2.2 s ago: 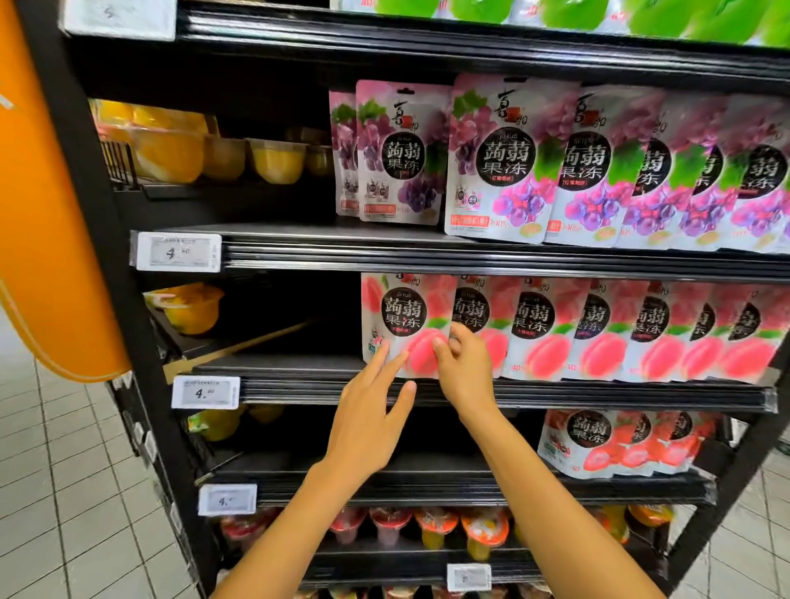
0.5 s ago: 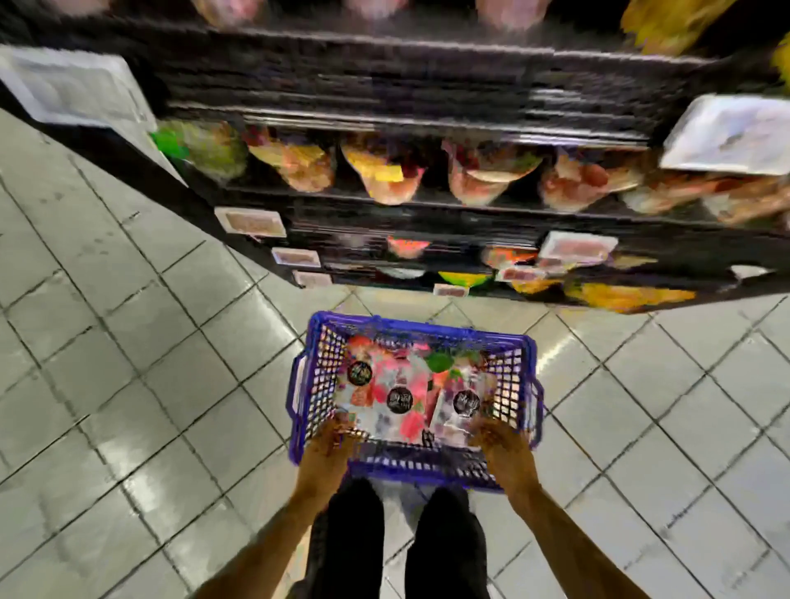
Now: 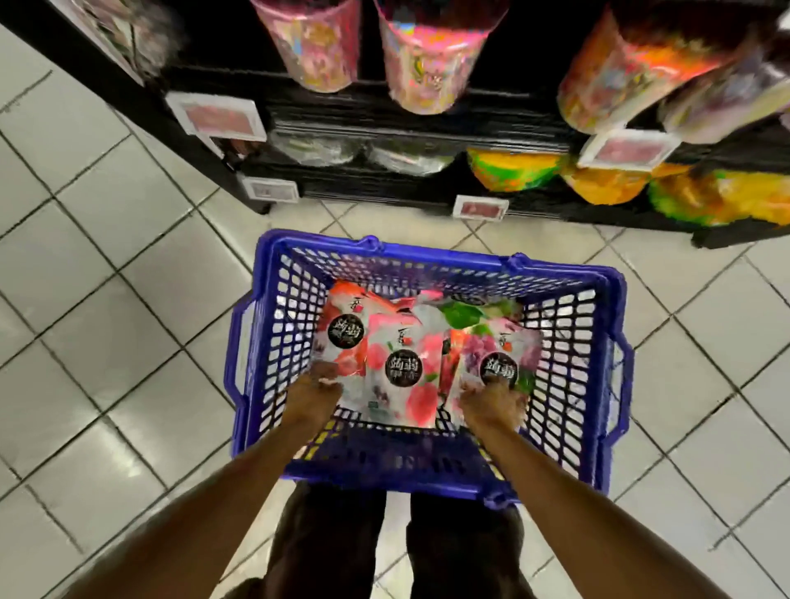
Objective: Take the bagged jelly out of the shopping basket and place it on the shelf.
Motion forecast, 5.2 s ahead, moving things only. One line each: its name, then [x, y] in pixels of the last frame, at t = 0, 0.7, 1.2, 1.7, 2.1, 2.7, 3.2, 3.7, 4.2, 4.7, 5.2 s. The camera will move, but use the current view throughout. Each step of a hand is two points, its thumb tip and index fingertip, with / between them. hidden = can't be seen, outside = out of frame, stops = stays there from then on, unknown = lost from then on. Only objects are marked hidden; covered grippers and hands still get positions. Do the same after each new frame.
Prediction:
purple grape jelly pouch: [496, 371] [486, 395] [493, 391] [499, 376] [497, 377] [480, 385] [474, 378] [479, 358] [515, 354] hidden hidden
purple grape jelly pouch: hidden hidden hidden hidden hidden [406, 352] [405, 334] [416, 335] [416, 340] hidden hidden
pink peach jelly pouch: [402, 369] [416, 366] [433, 379] [441, 375] [454, 377] [454, 377] [454, 377] [454, 377] [454, 377] [454, 377] hidden
left hand: [330, 393]/[336, 379] [416, 426]/[424, 401] [431, 383]/[426, 371] [416, 381]/[428, 346] [416, 366]/[431, 339] [381, 378]/[413, 352] [389, 347]/[374, 338] [422, 352]/[416, 357] [426, 352]/[416, 349] unknown
right hand: [463, 390]/[493, 386] [457, 406]/[466, 405] [470, 409]/[475, 400] [474, 392]/[486, 382] [469, 396]/[482, 381] [450, 415]/[482, 386] [455, 404]/[483, 378] [465, 363]/[480, 360] [497, 369]/[508, 355] unknown

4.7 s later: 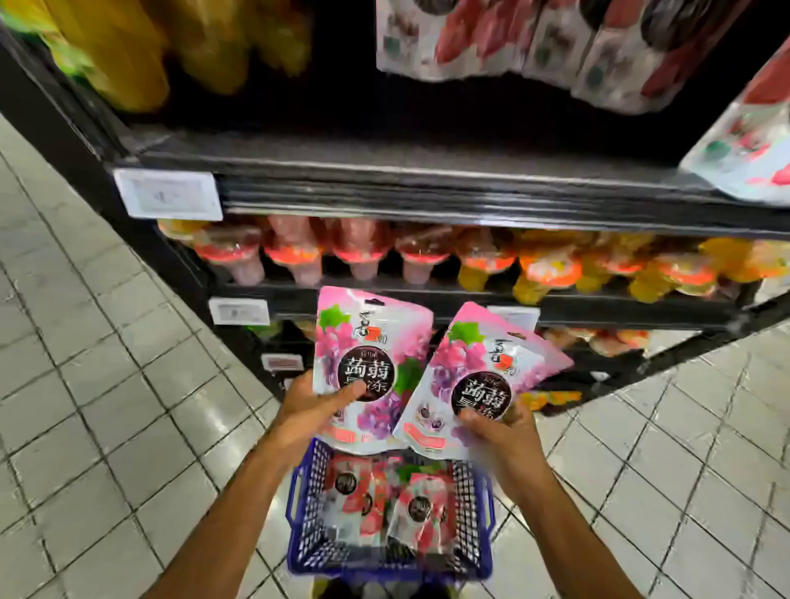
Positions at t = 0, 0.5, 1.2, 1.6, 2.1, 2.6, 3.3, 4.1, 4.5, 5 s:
purple grape jelly pouch: [479, 388] outside hidden hidden hidden hidden hidden hidden hidden hidden

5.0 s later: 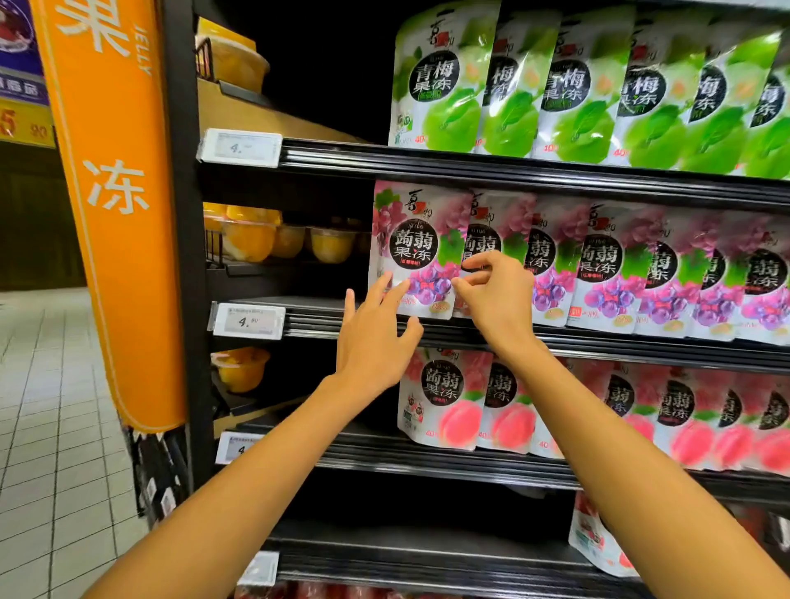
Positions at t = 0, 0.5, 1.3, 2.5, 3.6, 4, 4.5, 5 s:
left hand: [415, 316]/[407, 275] [403, 405]/[420, 397] outside outside outside outside outside outside
right hand: [457, 279]/[464, 265] [481, 362]/[474, 368] outside outside outside outside outside outside

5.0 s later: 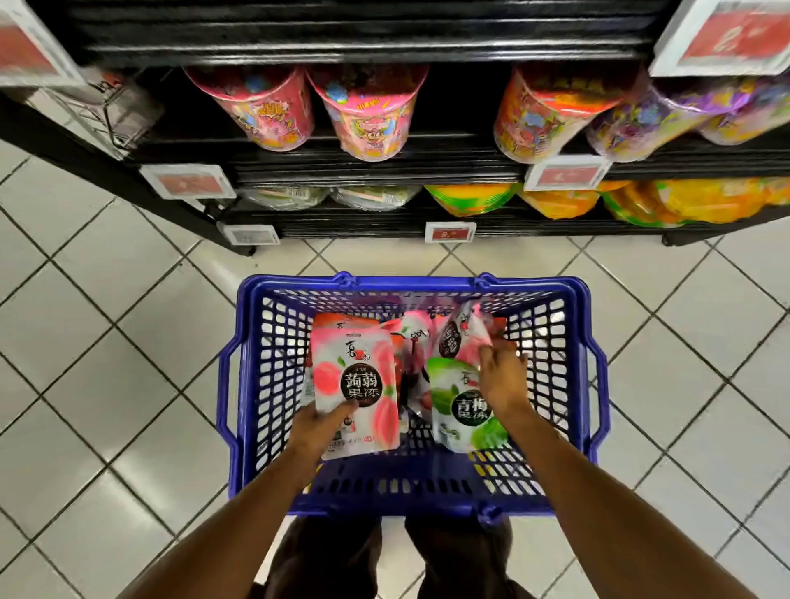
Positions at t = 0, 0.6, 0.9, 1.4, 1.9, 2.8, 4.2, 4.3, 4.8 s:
pink peach jelly pouch: [357, 389] [355, 402] [356, 407] [315, 365] hidden hidden hidden hidden hidden
pink peach jelly pouch: [460, 338] [477, 400] [478, 400] [575, 343] hidden hidden hidden hidden hidden
left hand: [355, 404]/[340, 404] [356, 412]/[328, 415] [357, 420]/[344, 419] [298, 397]/[290, 409] unknown
right hand: [488, 345]/[482, 353] [497, 383]/[491, 401] [463, 423]/[499, 414] [578, 408]/[565, 391] unknown

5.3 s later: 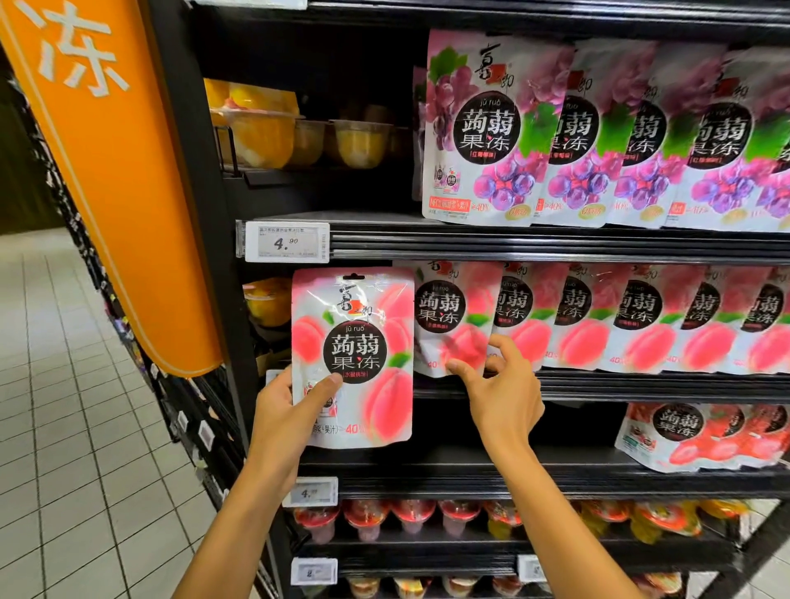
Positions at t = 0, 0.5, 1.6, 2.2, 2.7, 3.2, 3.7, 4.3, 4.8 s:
pink peach jelly pouch: [353, 357] [354, 357] [377, 350] [387, 341] [384, 314] [380, 304] stops
left hand: [336, 373]/[338, 360] [338, 375]/[340, 365] [364, 369]/[365, 355] [355, 365]/[325, 321] [392, 375]/[379, 330] [383, 372]/[366, 329] [382, 395]/[389, 367] outside outside
right hand: [448, 354]/[480, 342] [432, 345]/[458, 342] [430, 355]/[434, 349] [398, 363]/[403, 352] [398, 333]/[402, 324] [410, 346]/[418, 324] [449, 387]/[454, 374] outside outside

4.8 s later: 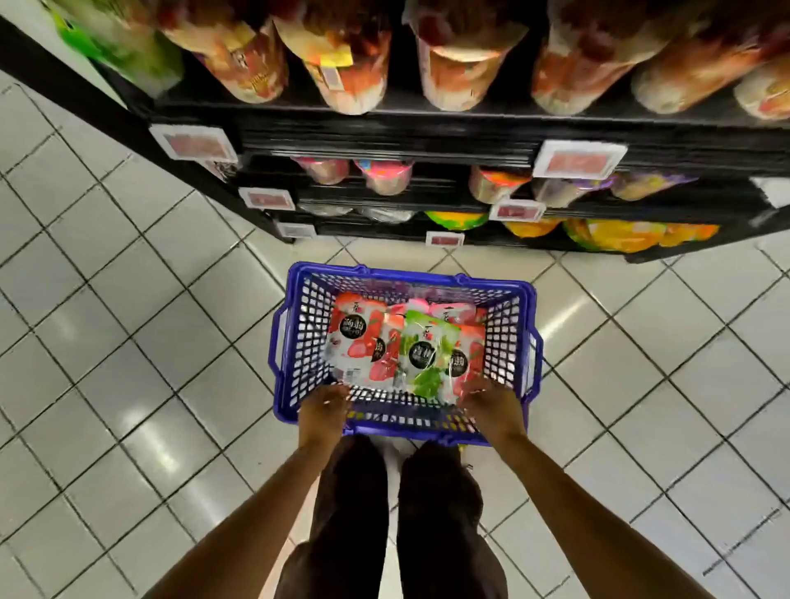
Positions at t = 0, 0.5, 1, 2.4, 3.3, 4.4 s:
left hand: [347, 392]/[354, 397] [347, 349]/[333, 354] [373, 349]/[355, 339] unknown
right hand: [462, 400]/[457, 391] [393, 355]/[391, 368] [379, 354]/[375, 354] unknown

